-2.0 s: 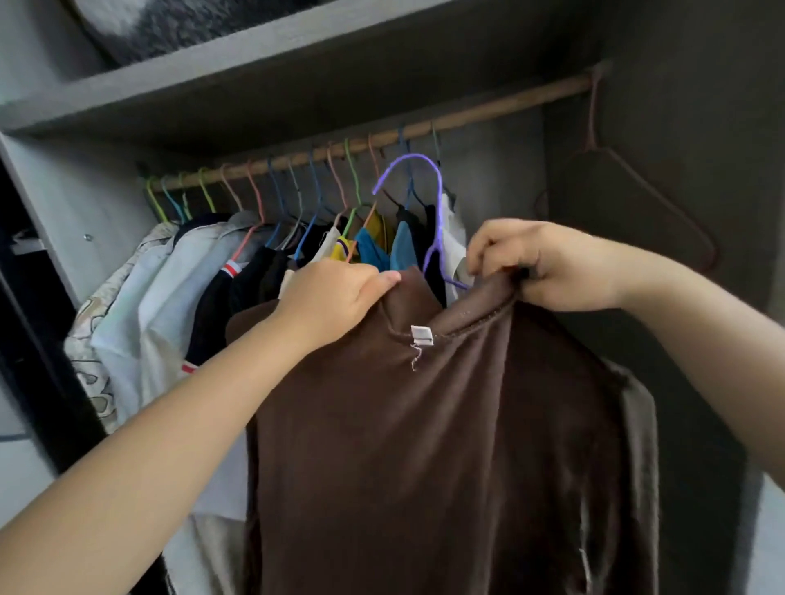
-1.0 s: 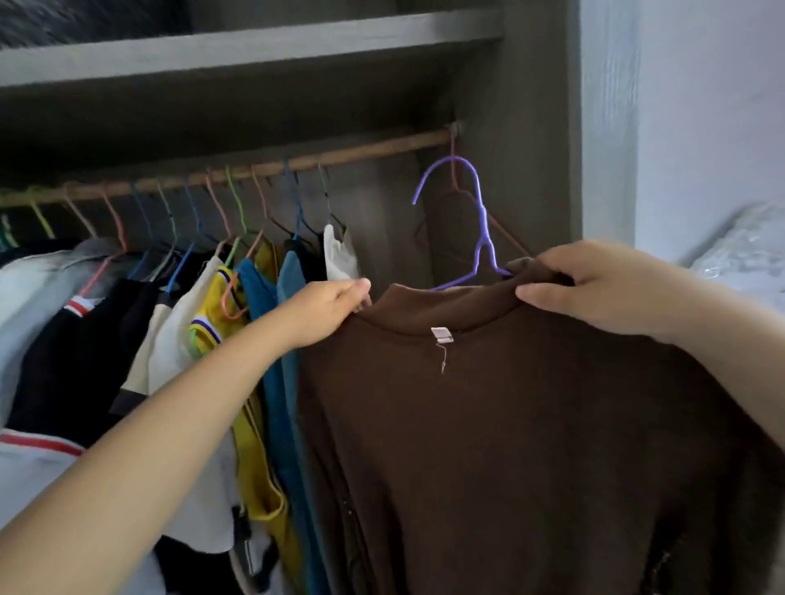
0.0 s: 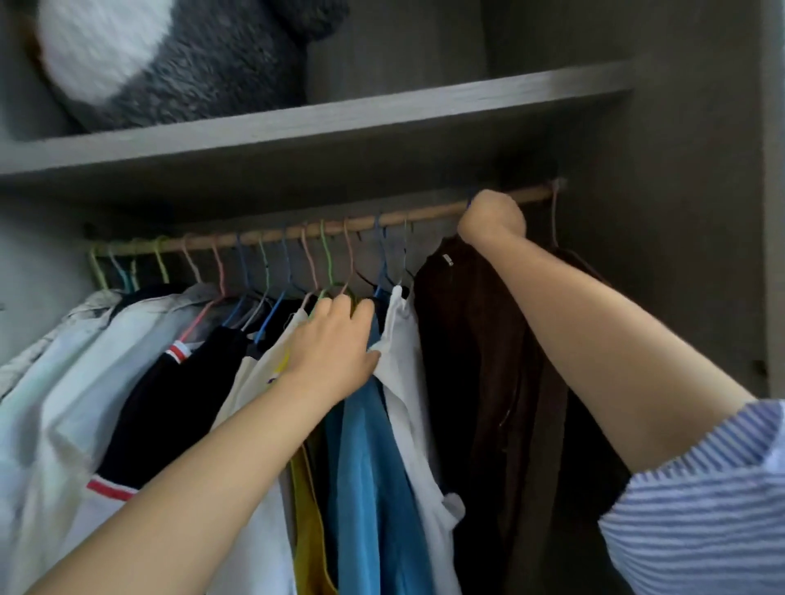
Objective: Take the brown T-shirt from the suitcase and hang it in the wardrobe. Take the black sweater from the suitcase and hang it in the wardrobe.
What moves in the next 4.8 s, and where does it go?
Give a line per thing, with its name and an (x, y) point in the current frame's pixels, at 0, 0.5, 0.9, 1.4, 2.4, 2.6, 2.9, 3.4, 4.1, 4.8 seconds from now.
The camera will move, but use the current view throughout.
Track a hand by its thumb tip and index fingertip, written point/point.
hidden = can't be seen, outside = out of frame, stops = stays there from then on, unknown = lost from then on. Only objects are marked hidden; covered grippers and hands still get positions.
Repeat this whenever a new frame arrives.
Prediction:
brown T-shirt: (485, 411) (549, 397) (497, 399) (468, 414) (506, 511) stops
purple hanger: (507, 242) (469, 233) (446, 227) (433, 238) (513, 280) stops
left hand: (380, 341)/(369, 298) (402, 346)/(391, 335) (397, 329)/(384, 338) (391, 337)/(387, 338) outside/(207, 557) outside unknown
right hand: (475, 221)/(476, 220) (521, 201)/(522, 199) (466, 258)/(458, 253) (448, 276)/(447, 268) (365, 482)/(360, 443) outside unknown

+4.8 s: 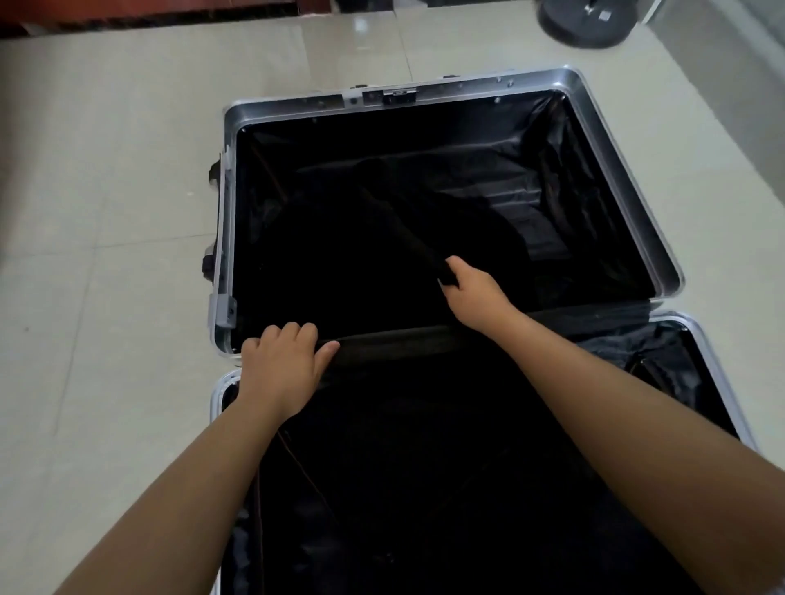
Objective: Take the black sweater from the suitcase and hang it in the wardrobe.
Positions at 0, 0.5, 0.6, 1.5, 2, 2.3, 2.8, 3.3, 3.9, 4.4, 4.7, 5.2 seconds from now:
black sweater: (392, 252) (529, 172) outside hidden hidden hidden hidden hidden hidden hidden hidden hidden
left hand: (329, 334)/(306, 333) (328, 235)/(258, 147) unknown

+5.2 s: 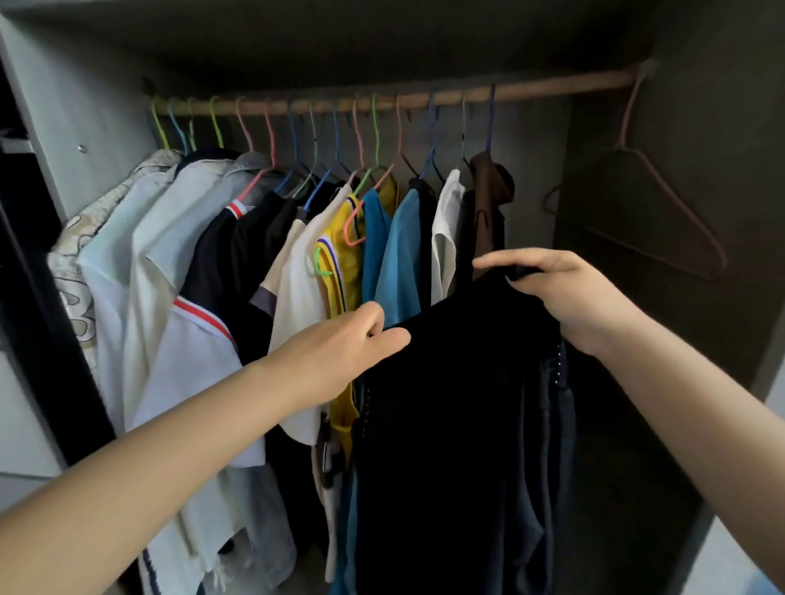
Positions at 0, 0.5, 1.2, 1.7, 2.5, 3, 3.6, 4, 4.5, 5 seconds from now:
black sweater: (460, 442) (508, 435) (479, 407) (437, 391) (422, 405) (460, 593) hidden hidden hidden hidden
pink hanger: (629, 184) (629, 184) (629, 184) (621, 178) (594, 276) (627, 416) outside hidden hidden hidden
left hand: (393, 348)/(379, 336) (434, 386)/(461, 363) (463, 259)/(475, 274) (458, 257)/(457, 275) (439, 263)/(437, 276) (449, 342)/(454, 327) unknown
right hand: (507, 286)/(472, 271) (530, 275)/(506, 263) (552, 274)/(541, 257) (642, 207)/(656, 201) (567, 323)/(557, 338) (638, 319)/(624, 327) unknown

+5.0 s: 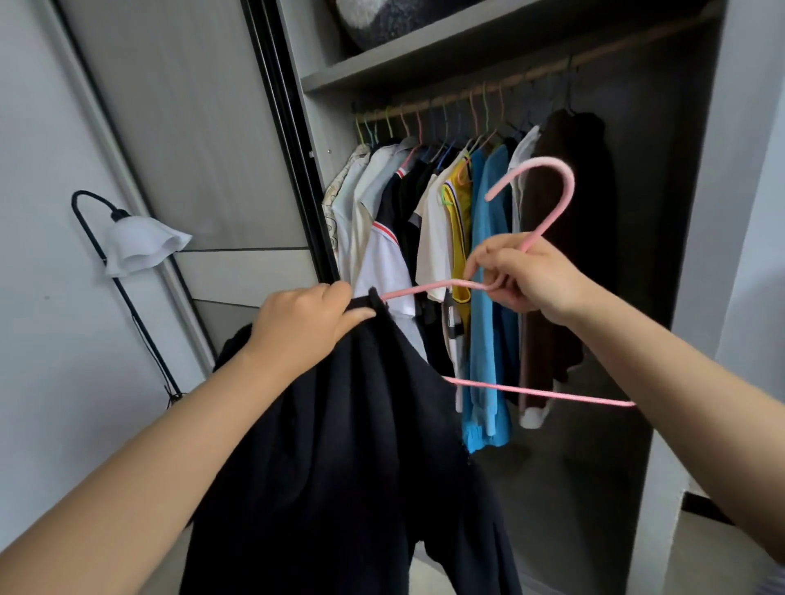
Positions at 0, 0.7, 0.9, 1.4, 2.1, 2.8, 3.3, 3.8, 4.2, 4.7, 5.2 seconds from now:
black sweater: (343, 460) (367, 471) (361, 458) (344, 441) (450, 400) (402, 411) (466, 453) (530, 475) (545, 507) (538, 516) (474, 520)
pink hanger: (497, 319) (469, 342) (437, 306) (372, 238) (348, 218) (340, 262) (399, 233) (487, 317) (479, 356) (499, 370) (377, 308)
left hand: (378, 289)/(322, 319) (421, 312)/(383, 338) (384, 284)/(350, 316) (312, 233)/(292, 282) (308, 254)/(291, 306) (326, 267)/(322, 246) (383, 288)/(363, 303) (435, 337)/(419, 339) (444, 345)/(419, 368) (475, 367)/(450, 390) (486, 343)/(452, 352)
right hand: (481, 257)/(471, 280) (458, 232)/(458, 288) (420, 334)/(420, 308) (389, 398)/(374, 400) (544, 216)/(563, 213) (489, 230)/(500, 237) (508, 288)/(485, 286) (732, 225)/(730, 210) (650, 290)/(674, 351) (718, 280)/(717, 342) (489, 283)/(515, 313)

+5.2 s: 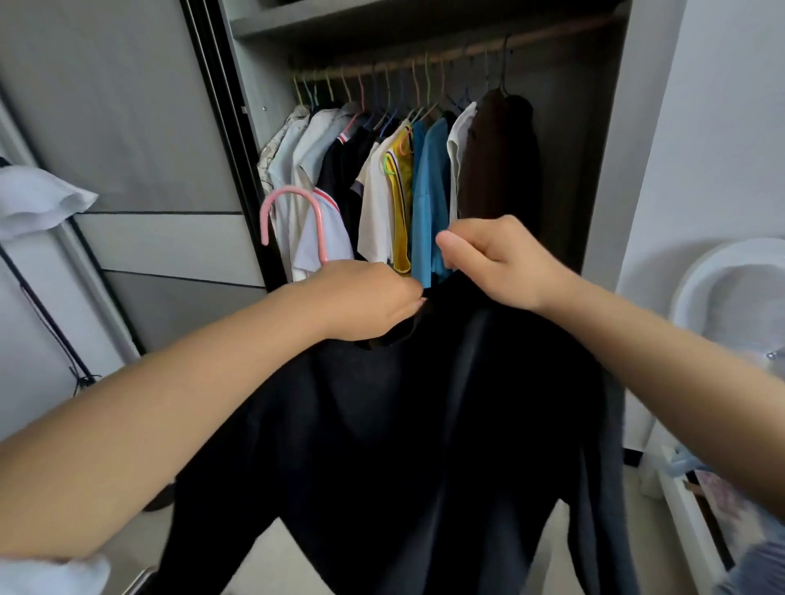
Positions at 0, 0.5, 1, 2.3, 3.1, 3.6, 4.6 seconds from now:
black sweater: (411, 448) (374, 416) (420, 342) (535, 256) (550, 217) (534, 215) hidden
pink hanger: (321, 252) (287, 227) (407, 185) (547, 127) (548, 74) (542, 74) hidden
left hand: (424, 293)/(393, 302) (389, 265)/(364, 273) (334, 234)/(299, 246) (477, 141)/(469, 123) (491, 129)/(493, 130) (494, 123)/(483, 128) (111, 536)/(105, 545)
right hand: (427, 233)/(450, 264) (415, 305)/(444, 307) (506, 225)/(537, 240) (532, 142)/(538, 148) (541, 93)/(551, 92) (531, 101)/(540, 103) (225, 390)/(229, 394)

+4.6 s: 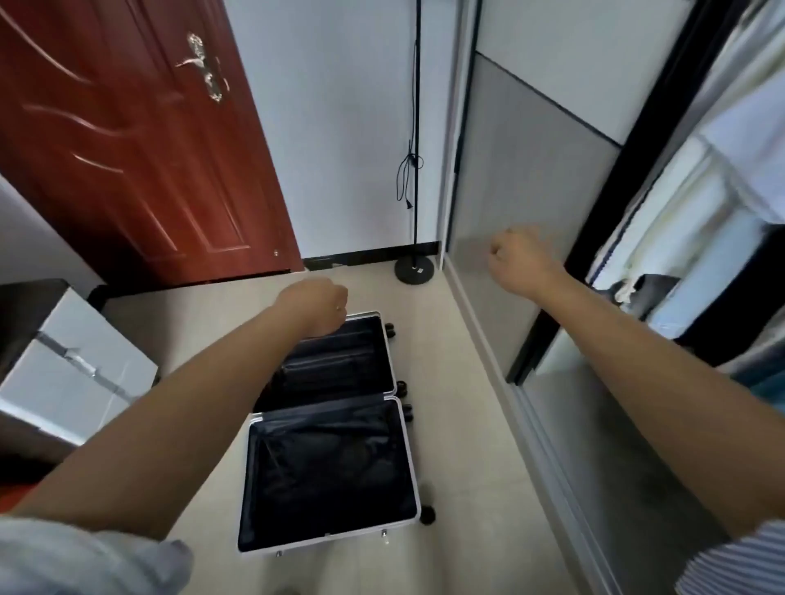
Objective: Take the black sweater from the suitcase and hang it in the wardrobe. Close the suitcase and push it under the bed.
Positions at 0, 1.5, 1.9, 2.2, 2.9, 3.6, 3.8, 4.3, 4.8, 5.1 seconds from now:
silver-rimmed suitcase with black lining: (329, 423) (329, 423) (329, 423) (331, 408) (329, 419) (321, 420) (317, 420) (301, 420) (286, 422) (289, 420)
left hand: (341, 302)/(338, 303) (255, 411)/(247, 409) (254, 390)/(244, 385) (257, 381)/(249, 379) (246, 392)/(244, 395) (233, 403)/(232, 406) (228, 402)/(227, 406) (220, 413)/(218, 412) (216, 424)/(214, 427) (215, 424)/(215, 427)
right hand: (491, 251)/(493, 256) (287, 407)/(300, 410) (296, 402)/(304, 411) (297, 402)/(305, 411) (290, 415)/(303, 420) (288, 418)/(301, 429) (287, 422)/(299, 423) (280, 427)/(286, 420) (221, 374)/(212, 367) (234, 354)/(219, 341)

